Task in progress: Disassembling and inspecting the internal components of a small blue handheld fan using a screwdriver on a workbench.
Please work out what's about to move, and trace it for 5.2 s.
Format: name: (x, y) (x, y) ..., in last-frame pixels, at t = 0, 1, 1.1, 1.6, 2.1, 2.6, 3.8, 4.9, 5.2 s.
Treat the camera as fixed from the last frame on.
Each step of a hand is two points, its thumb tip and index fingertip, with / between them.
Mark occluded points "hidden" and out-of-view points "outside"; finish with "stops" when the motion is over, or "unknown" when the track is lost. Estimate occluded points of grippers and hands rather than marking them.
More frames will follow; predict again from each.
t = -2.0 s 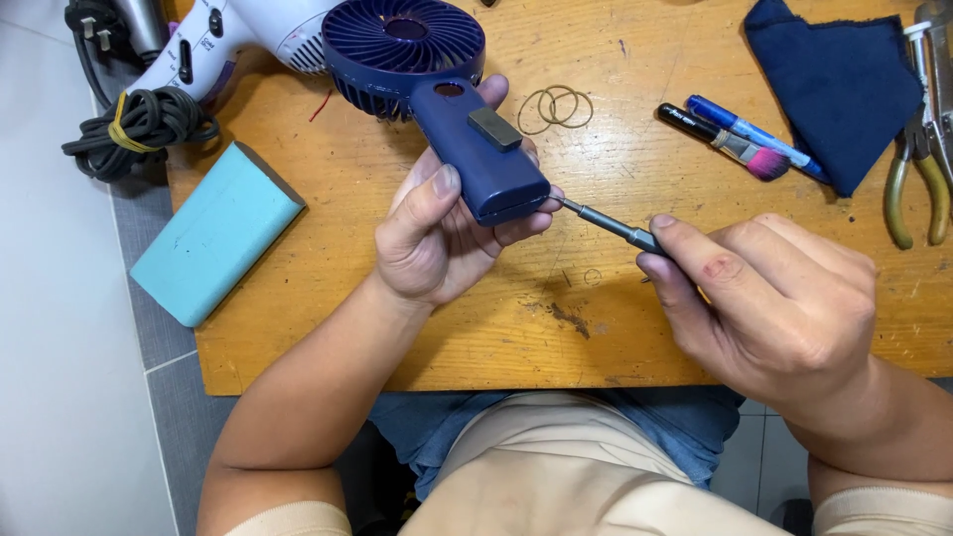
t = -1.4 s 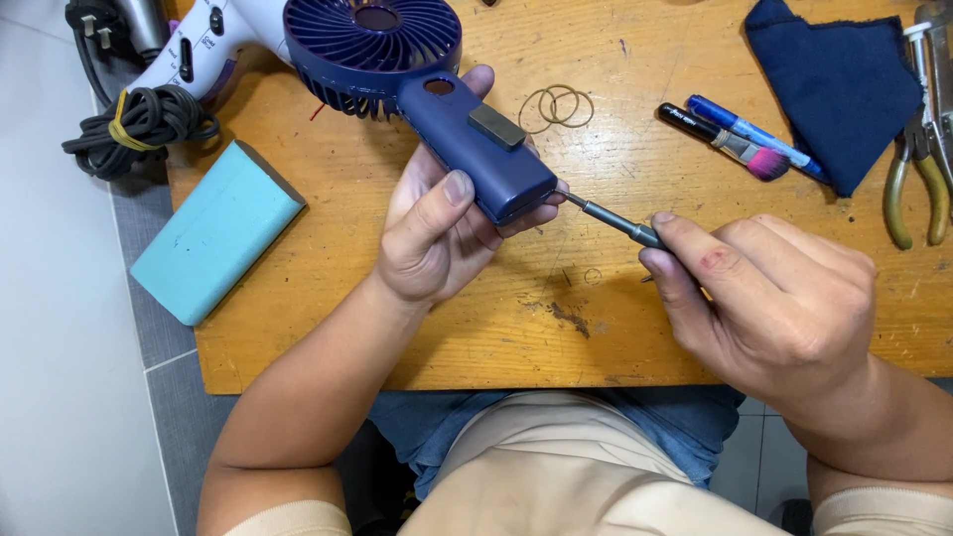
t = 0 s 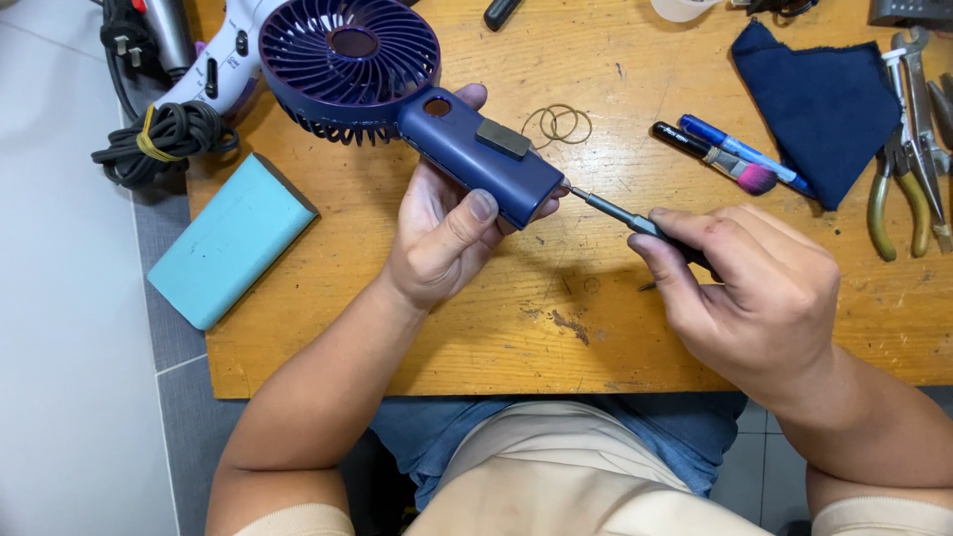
blue handheld fan: (399, 101) (398, 99) (399, 99) (396, 99) (398, 98) (397, 97) (418, 109) (510, 151) (516, 156)
grey precision screwdriver: (645, 226) (643, 220) (642, 220) (642, 216) (643, 217) (641, 216) (604, 245) (592, 257) (598, 250)
small grey rectangular magnet: (502, 138) (503, 134) (504, 134) (502, 131) (503, 131) (505, 131) (494, 182) (476, 250) (481, 256)
left hand: (491, 201)/(478, 94) (492, 195)/(478, 95) (493, 196)/(479, 95) (491, 193)/(477, 94) (493, 194)/(477, 95) (494, 196)/(478, 95) (478, 135)/(493, 120) (496, 174)/(533, 197) (503, 180)/(539, 204)
right hand: (637, 230)/(652, 223) (636, 222)/(650, 222) (636, 222)/(649, 223) (630, 218)/(653, 218) (632, 218)/(653, 218) (635, 217)/(652, 224) (611, 257)/(617, 234) (616, 256)/(600, 245) (620, 257)/(604, 237)

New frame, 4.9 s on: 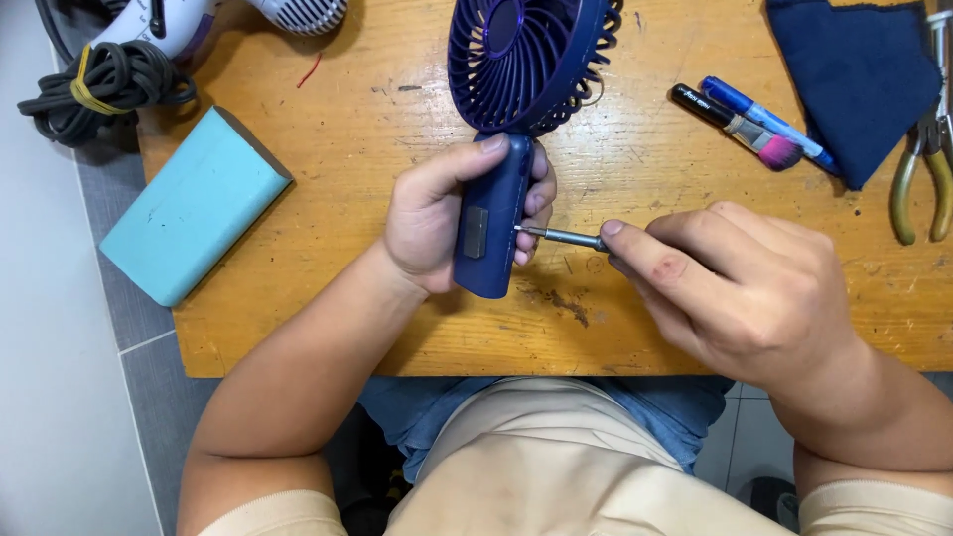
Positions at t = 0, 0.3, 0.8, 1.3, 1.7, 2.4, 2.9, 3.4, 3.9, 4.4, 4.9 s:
small grey rectangular magnet: (475, 232) (480, 240) (486, 238) (498, 232) (500, 233) (496, 235) (493, 235) (493, 232) (488, 222) (489, 227) (497, 227)
left hand: (500, 146)/(540, 174) (508, 154)/(547, 182) (514, 157)/(550, 180) (520, 152)/(550, 169) (528, 153)/(554, 171) (524, 156)/(552, 168) (524, 159)/(555, 168) (515, 154)/(557, 165) (507, 142)/(550, 155) (514, 148)/(550, 156) (523, 155)/(548, 155)
right hand: (631, 244)/(614, 231) (636, 245)/(619, 222) (639, 246)/(619, 229) (648, 229)/(623, 224) (636, 220)/(619, 224) (623, 225)/(621, 222) (615, 235)/(625, 221) (614, 244)/(626, 228) (621, 244)/(618, 242) (618, 245)/(613, 240) (607, 243)/(615, 236)

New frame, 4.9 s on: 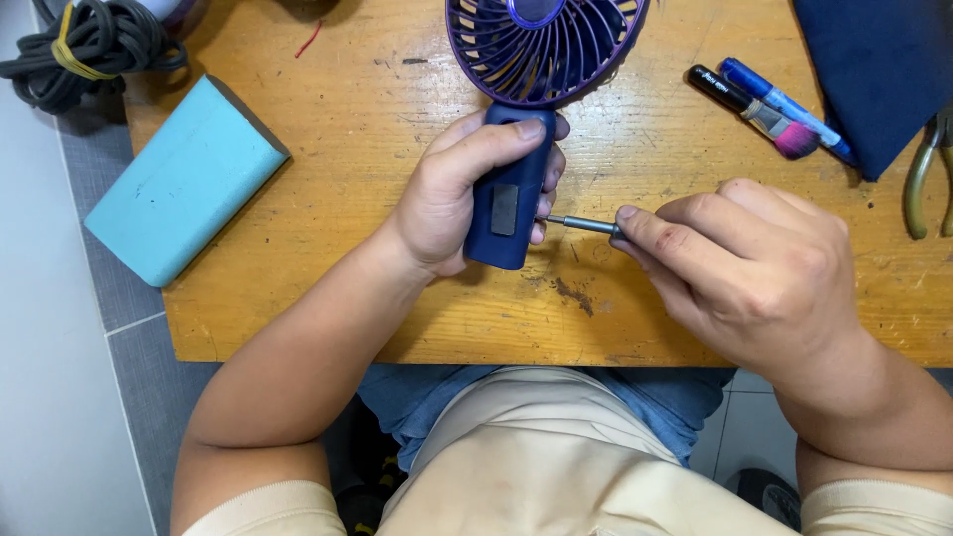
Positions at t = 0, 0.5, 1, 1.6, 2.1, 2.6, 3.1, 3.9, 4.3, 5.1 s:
blue handheld fan: (529, 95) (528, 94) (530, 98) (512, 85) (539, 75) (559, 84) (549, 81) (469, 69) (478, 91) (538, 71)
grey precision screwdriver: (618, 231) (615, 231) (614, 234) (647, 226) (681, 177) (694, 140) (713, 122) (575, 286) (553, 235) (703, 132)
small grey rectangular magnet: (505, 208) (505, 208) (501, 211) (498, 196) (608, 162) (631, 164) (618, 157) (562, 204) hidden hidden
left hand: (536, 132)/(561, 133) (538, 132)/(557, 135) (541, 135)/(567, 131) (497, 91)/(564, 106) (543, 140)/(576, 102) (582, 159)/(584, 111) (579, 150)/(573, 107) (532, 100)/(531, 97) (543, 112)/(541, 108) (574, 145)/(585, 97)
right hand: (619, 228)/(627, 220) (615, 226)/(632, 230) (613, 228)/(630, 229) (635, 229)/(658, 221) (576, 242)/(639, 162) (611, 217)/(666, 181) (629, 177)/(682, 170) (563, 210)/(597, 244) (555, 178)/(585, 213) (616, 189)/(667, 160)

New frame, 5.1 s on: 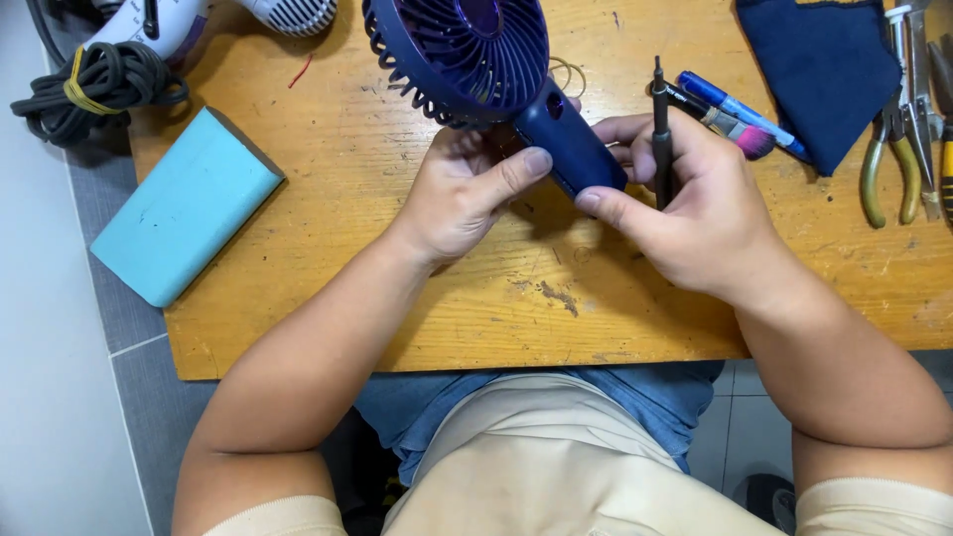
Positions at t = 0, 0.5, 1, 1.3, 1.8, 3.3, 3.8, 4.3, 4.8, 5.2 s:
blue handheld fan: (509, 92) (507, 94) (510, 105) (516, 109) (519, 112) (510, 104) (516, 108) (516, 102) (517, 85) (519, 87)
grey precision screwdriver: (661, 140) (656, 160) (602, 168) (606, 168) (604, 166) (624, 169) (622, 165) (635, 156) (644, 164) (644, 162)
left hand: (546, 157)/(554, 114) (545, 152)/(538, 116) (548, 156)/(531, 114) (557, 164)/(536, 116) (560, 168)/(537, 120) (557, 166)/(521, 128) (561, 169)/(521, 134) (555, 171)/(500, 147) stops
right hand: (588, 196)/(631, 167) (596, 196)/(639, 180) (601, 181)/(601, 146) (606, 183)/(603, 151) (609, 177)/(604, 152) (629, 178)/(629, 155) (629, 175)/(625, 150) (637, 170)/(642, 146) (635, 174)/(657, 166) (637, 170)/(659, 166)

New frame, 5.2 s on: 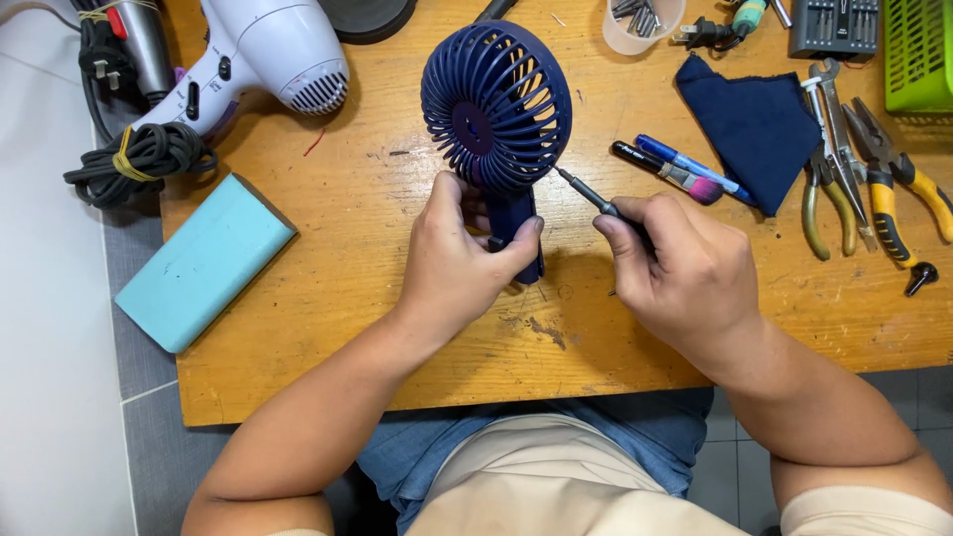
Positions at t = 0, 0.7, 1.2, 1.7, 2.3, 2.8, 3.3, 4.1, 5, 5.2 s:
blue handheld fan: (502, 153) (496, 159) (461, 213) (457, 215) (456, 218) (449, 215) (442, 218) (441, 222) stops
grey precision screwdriver: (610, 211) (632, 195) (586, 239) (594, 233) (591, 238) (593, 241) (604, 239) (601, 242) (624, 229) (617, 235)
left hand: (536, 226)/(488, 206) (499, 234)/(455, 205) (451, 273)/(420, 240) (434, 274)/(409, 245) (425, 274)/(400, 247) (416, 270)/(399, 240) (401, 268)/(409, 217) (398, 270)/(407, 213) (393, 264)/(415, 206) (392, 265)/(416, 206)
right hand: (605, 219)/(623, 214) (632, 204)/(634, 190) (586, 247)/(595, 237) (594, 244)/(605, 237) (597, 245)/(604, 241) (595, 255)/(610, 243) (605, 244)/(615, 236) (606, 248)/(614, 246) (621, 236)/(633, 227) (619, 235)/(626, 225)

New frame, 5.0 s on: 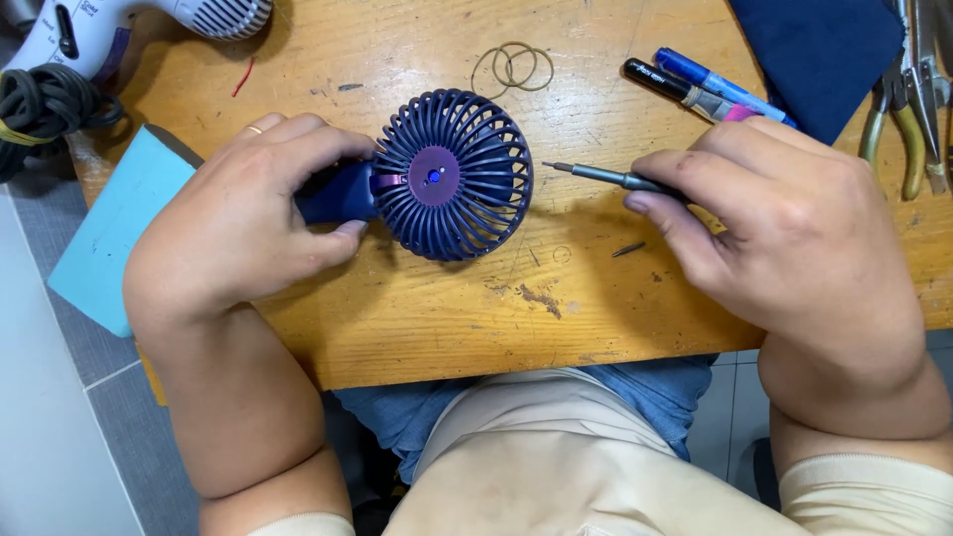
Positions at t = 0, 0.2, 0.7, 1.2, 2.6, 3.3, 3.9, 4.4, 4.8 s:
blue handheld fan: (405, 182) (403, 183) (409, 188) (412, 187) (478, 203) (524, 172) (478, 161) (411, 116) (414, 118)
grey precision screwdriver: (633, 182) (624, 191) (622, 194) (624, 195) (701, 103) (688, 91) (640, 200) (612, 200) (602, 217)
small grey rectangular magnet: hidden hidden hidden hidden hidden (407, 108) (377, 67) (292, 29) (297, 21)
left hand: (352, 232)/(373, 157) (351, 233)/(374, 156) (355, 233)/(379, 160) (357, 232)/(380, 160) (412, 227)/(443, 167) (478, 219)/(456, 169) (493, 175)/(474, 110) (412, 114)/(424, 81) (428, 119)/(423, 92)
right hand: (629, 190)/(644, 179) (626, 191)/(635, 177) (623, 195)/(634, 180) (626, 195)/(635, 184) (640, 146)/(664, 145) (600, 187)/(657, 137) (577, 256)/(616, 217) (617, 211)/(626, 199) (613, 221)/(612, 216)

